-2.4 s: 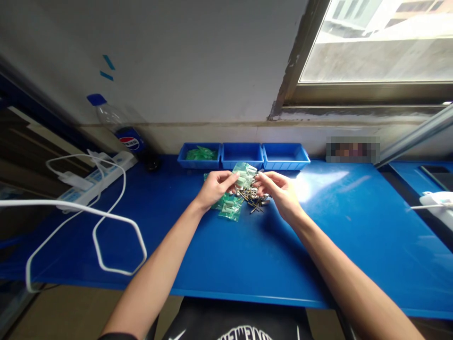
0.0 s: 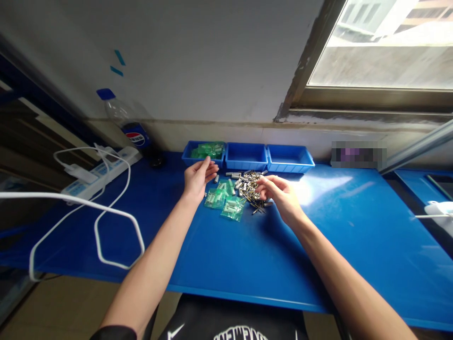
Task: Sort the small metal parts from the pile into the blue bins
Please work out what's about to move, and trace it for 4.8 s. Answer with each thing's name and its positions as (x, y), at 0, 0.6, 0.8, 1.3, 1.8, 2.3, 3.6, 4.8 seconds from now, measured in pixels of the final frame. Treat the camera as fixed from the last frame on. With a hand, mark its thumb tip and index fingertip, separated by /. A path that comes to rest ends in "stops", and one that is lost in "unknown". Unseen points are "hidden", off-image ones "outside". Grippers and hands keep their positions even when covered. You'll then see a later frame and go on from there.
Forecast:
bunch of green plastic bags: (226, 199) (226, 199) (226, 199) (228, 200) (230, 196) (234, 182) (205, 150) (204, 148)
left hand: (214, 157)/(213, 163) (224, 166)/(226, 172) (222, 161)/(230, 169) (224, 212)/(227, 186) (229, 205)/(231, 186) (236, 184)/(228, 181) (195, 159)/(202, 153) (226, 183)/(226, 177)
right hand: (261, 179)/(257, 184) (260, 180)/(257, 185) (256, 183)/(254, 189) (239, 217)/(238, 196) (239, 210)/(234, 189) (249, 195)/(246, 183) (207, 157)/(206, 152) (240, 171)/(233, 165)

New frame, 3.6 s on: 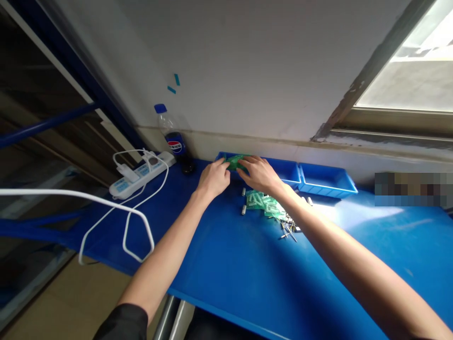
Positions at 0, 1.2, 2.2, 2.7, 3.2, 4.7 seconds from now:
small green plastic bag: (256, 199) (259, 196) (245, 163) (248, 163) (243, 158) hidden
small green plastic bag: (274, 209) (274, 209) (274, 209) (272, 206) (272, 192) (246, 162)
left hand: (226, 170)/(231, 164) (255, 198)/(255, 191) (235, 164)/(245, 167) (247, 162)/(251, 162) (270, 187)/(267, 186) (240, 164)/(243, 169)
right hand: (238, 169)/(236, 164) (272, 188)/(264, 181) (268, 182)/(266, 182) (277, 217)/(276, 200) (276, 195)/(285, 190) (276, 193)/(274, 187)

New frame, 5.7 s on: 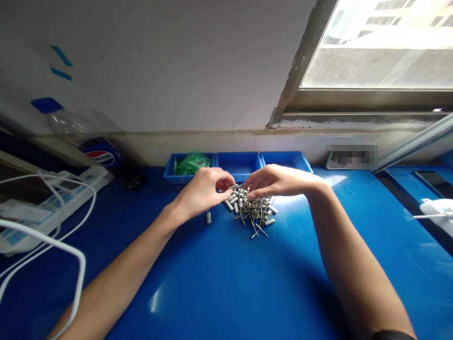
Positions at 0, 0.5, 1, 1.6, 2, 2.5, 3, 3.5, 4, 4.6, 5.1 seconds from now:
silver metal cylinder: (226, 185) (237, 180) (252, 165) (248, 171) (248, 171) (248, 171) (248, 171) hidden hidden hidden hidden
silver metal cylinder: (209, 217) (209, 217) (217, 203) (228, 182) (237, 167) (248, 163) hidden hidden hidden hidden hidden
left hand: (232, 190)/(236, 187) (239, 186)/(240, 170) (214, 217)/(215, 209) (235, 191)/(237, 189) (240, 174)/(230, 167) (239, 183)/(243, 184) (246, 218)/(245, 222) (256, 202)/(255, 203) (250, 213)/(256, 211) (253, 206)/(263, 202) (266, 209)/(259, 202)
right hand: (249, 201)/(245, 194) (243, 184)/(238, 182) (256, 167)/(252, 166) (250, 167)/(247, 166) (245, 180)/(240, 167) (249, 164)/(249, 162) (263, 170)/(262, 168) (284, 191)/(283, 195) (274, 201)/(273, 206) (273, 202)/(271, 206) (268, 212)/(263, 202)

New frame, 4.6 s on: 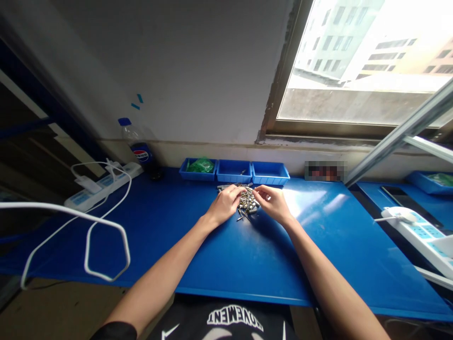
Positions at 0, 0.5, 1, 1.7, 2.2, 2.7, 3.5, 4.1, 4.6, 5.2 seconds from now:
thin metal screw: hidden (243, 189) (258, 178) hidden hidden hidden hidden hidden hidden hidden
thin metal screw: hidden hidden hidden hidden (243, 188) (250, 181) hidden hidden hidden hidden
left hand: (240, 196)/(248, 194) (246, 193)/(243, 191) (240, 200)/(245, 197) (239, 195)/(246, 187) (242, 188)/(239, 188) (239, 193)/(241, 191) (236, 211)/(240, 203) (230, 210)/(240, 203) stops
right hand: (253, 192)/(253, 197) (246, 194)/(246, 191) (257, 180)/(258, 178) (260, 184)/(259, 181) (248, 195)/(246, 188) (252, 189)/(252, 182) (258, 186)/(258, 180) stops

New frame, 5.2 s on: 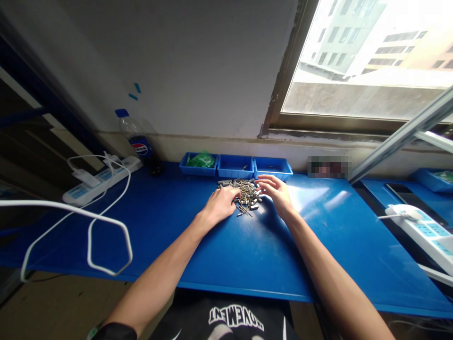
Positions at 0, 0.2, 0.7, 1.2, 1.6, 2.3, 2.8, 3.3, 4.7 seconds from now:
thin metal screw: hidden hidden hidden hidden hidden hidden (241, 187) hidden (259, 168)
left hand: (230, 202)/(240, 200) (230, 201)/(239, 198) (243, 196)/(250, 185) (234, 191)/(240, 185) (219, 193)/(225, 188) (217, 197)/(224, 188) (242, 191)/(237, 186) (235, 202)/(239, 199) (235, 204)/(241, 202)
right hand: (259, 183)/(258, 178) (259, 183)/(258, 178) (252, 189)/(250, 183) (254, 186)/(253, 187) (263, 180)/(266, 168) (262, 181)/(261, 174) (247, 192)/(245, 184) (257, 183)/(262, 166) (261, 180)/(260, 172)

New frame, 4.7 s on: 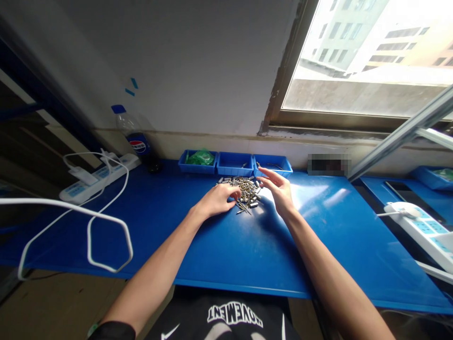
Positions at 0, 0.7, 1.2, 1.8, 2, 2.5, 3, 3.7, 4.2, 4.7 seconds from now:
thin metal screw: hidden hidden (238, 185) (257, 167) hidden hidden hidden hidden hidden hidden
left hand: (235, 201)/(240, 200) (227, 199)/(234, 197) (236, 192)/(237, 188) (240, 203)/(242, 204) (240, 207)/(242, 208) (237, 205)/(237, 206) (238, 201)/(238, 203) (230, 204)/(233, 204) (228, 203)/(242, 200) (247, 188)/(242, 185)
right hand: (260, 178)/(260, 170) (260, 179)/(259, 172) (249, 188)/(247, 183) (260, 179)/(261, 168) (261, 178)/(262, 167) (259, 180)/(258, 173) (259, 181)/(257, 173) (251, 187)/(249, 185) (250, 188)/(248, 185) (247, 194)/(246, 189)

